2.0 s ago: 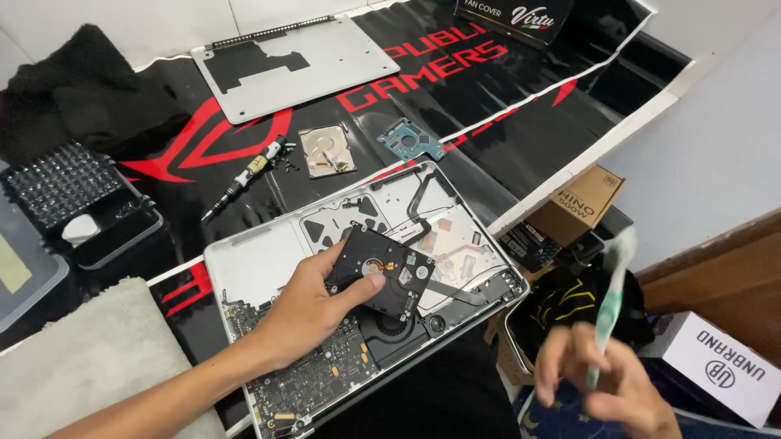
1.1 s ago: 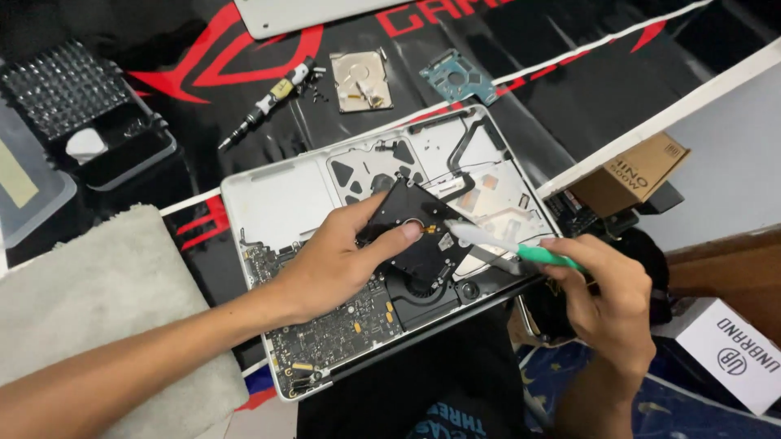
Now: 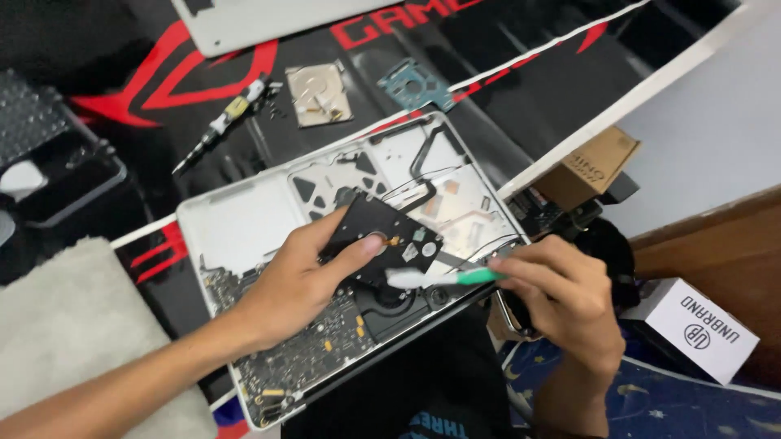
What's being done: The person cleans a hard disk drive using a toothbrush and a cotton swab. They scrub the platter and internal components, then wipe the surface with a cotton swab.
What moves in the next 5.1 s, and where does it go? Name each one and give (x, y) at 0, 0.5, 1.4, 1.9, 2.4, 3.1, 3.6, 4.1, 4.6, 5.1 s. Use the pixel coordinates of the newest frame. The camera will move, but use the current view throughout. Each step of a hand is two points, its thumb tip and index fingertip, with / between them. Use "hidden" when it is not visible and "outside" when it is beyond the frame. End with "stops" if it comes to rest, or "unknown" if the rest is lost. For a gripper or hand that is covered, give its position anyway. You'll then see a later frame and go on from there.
green and white toothbrush: (476, 277) (476, 262) (473, 260) (463, 280) (483, 249) (467, 250) (468, 251) (463, 253) (460, 259) (472, 245)
left hand: (377, 238)/(394, 232) (378, 237)/(389, 239) (377, 237)/(392, 230) (377, 237)/(393, 233) (363, 222)/(396, 224) (362, 224)/(398, 221) (363, 224)/(391, 244) (363, 222)/(395, 237) (356, 223)/(356, 198) (352, 222)/(354, 199)
right hand: (497, 273)/(494, 258) (507, 263)/(496, 250) (500, 267)/(501, 256) (505, 276)/(489, 268) (516, 259)/(509, 246) (498, 267)/(493, 250) (496, 267)/(493, 251) (495, 269)/(491, 253) (493, 275)/(488, 256) (499, 264)/(498, 246)

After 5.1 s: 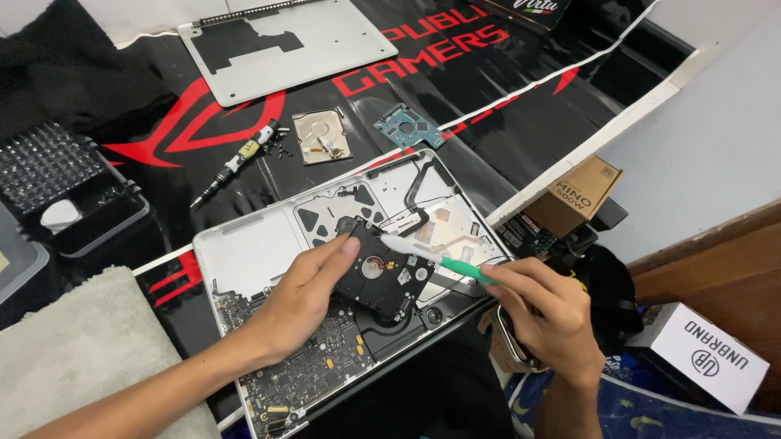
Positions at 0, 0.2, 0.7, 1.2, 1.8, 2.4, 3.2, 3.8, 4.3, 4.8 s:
green and white toothbrush: (463, 267) (441, 290) (426, 306) (440, 295) (452, 279) (429, 297) (452, 283) (438, 283) (432, 313) (435, 300)
left hand: (351, 246)/(354, 228) (352, 243)/(349, 280) (346, 240)/(357, 230) (346, 239)/(375, 256) (347, 241)/(354, 229) (348, 242)/(332, 283) (351, 244)/(358, 227) (350, 242)/(359, 282) (350, 248)/(350, 232) (350, 248)/(350, 232)
right hand: (488, 284)/(486, 267) (474, 303)/(463, 284) (460, 313)/(450, 299) (480, 300)/(465, 288) (485, 293)/(477, 277) (475, 299)/(455, 290) (492, 288)/(479, 276) (478, 294)/(464, 280) (489, 300)/(457, 299) (479, 299)/(460, 288)

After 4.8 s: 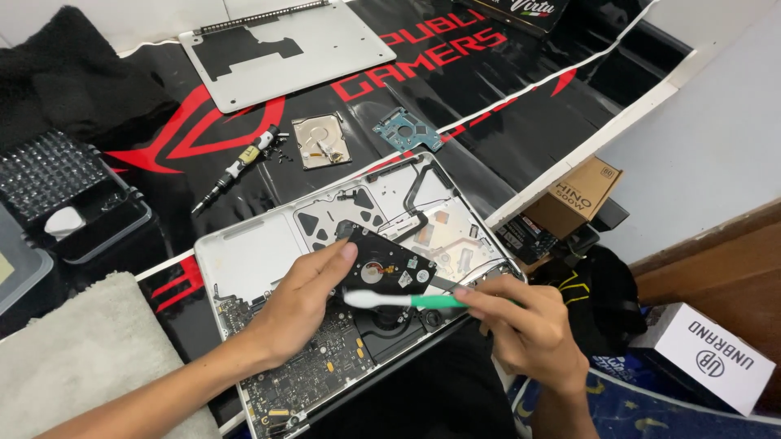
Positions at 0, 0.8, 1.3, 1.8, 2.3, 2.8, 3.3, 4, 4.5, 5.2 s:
green and white toothbrush: (433, 301) (429, 315) (451, 278) (447, 292) (436, 304) (442, 283) (445, 271) (435, 291) (442, 290) (429, 299)
left hand: (348, 250)/(349, 234) (348, 250)/(348, 236) (348, 250)/(349, 233) (348, 250)/(347, 233) (347, 250)/(347, 233) (345, 247)/(375, 283) (344, 243)/(351, 232) (344, 244)/(359, 233) (344, 246)/(349, 233) (349, 247)/(381, 256)
right hand: (477, 300)/(458, 289) (481, 302)/(450, 300) (488, 287)/(478, 272) (499, 291)/(472, 286) (480, 299)/(459, 290) (478, 292)/(468, 277) (481, 285)/(470, 268) (475, 294)/(459, 282) (496, 290)/(466, 284) (475, 296)/(452, 287)

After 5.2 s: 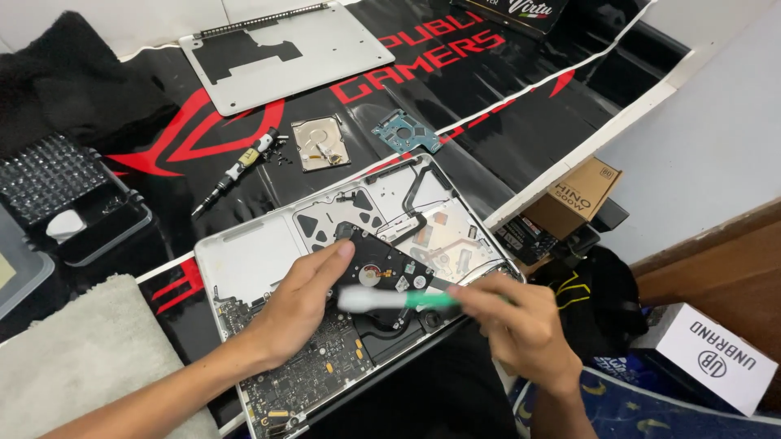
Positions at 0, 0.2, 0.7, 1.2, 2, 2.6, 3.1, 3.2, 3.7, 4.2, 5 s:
black opened hard disk drive: (378, 276) (379, 276) (380, 273) (379, 278) (379, 277) (395, 322) (425, 302) (429, 293) (412, 291) (401, 300) (406, 295)
green and white toothbrush: (428, 299) (438, 294) (432, 306) (476, 290) (470, 292) (477, 374) (506, 398) (505, 398) (485, 407) (478, 410) (481, 404)
left hand: (349, 247)/(380, 256) (349, 248)/(367, 235) (348, 249)/(352, 234) (360, 252)/(387, 265) (358, 251)/(378, 255) (401, 323)/(394, 311) (395, 319)/(410, 305) (396, 321)/(408, 291) (388, 303)/(394, 242) (381, 280)/(379, 264) (388, 320)/(395, 260)
right hand: (475, 296)/(451, 287) (490, 293)/(461, 286) (475, 297)/(455, 291) (517, 281)/(499, 278) (507, 286)/(493, 280) (449, 349)/(452, 306) (471, 332)/(477, 314) (475, 326)/(480, 309) (458, 323)/(455, 321) (456, 330)/(442, 327) (453, 322)/(449, 318)

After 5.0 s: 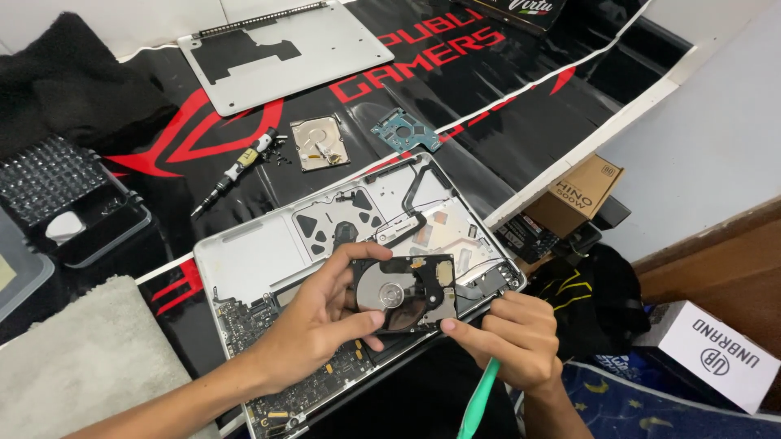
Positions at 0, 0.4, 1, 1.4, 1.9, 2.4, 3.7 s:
left hand: (385, 319)/(391, 259) (384, 310)/(394, 255) (386, 317)/(395, 259) (380, 297)/(398, 256) (376, 285)/(399, 257) stops

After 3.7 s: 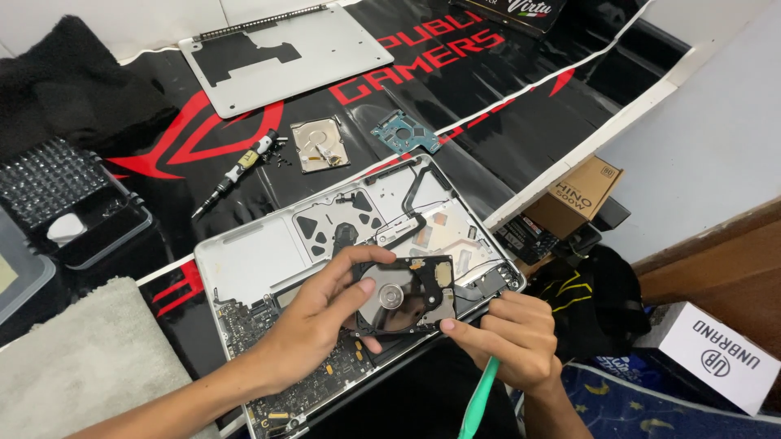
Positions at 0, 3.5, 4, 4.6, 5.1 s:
black opened hard disk drive: (403, 295) hidden hidden (358, 243) (371, 250)
green and white toothbrush: (478, 400) hidden hidden (400, 234) (405, 230)
right hand: (446, 321)/(446, 316) (626, 1)/(643, 6) unknown

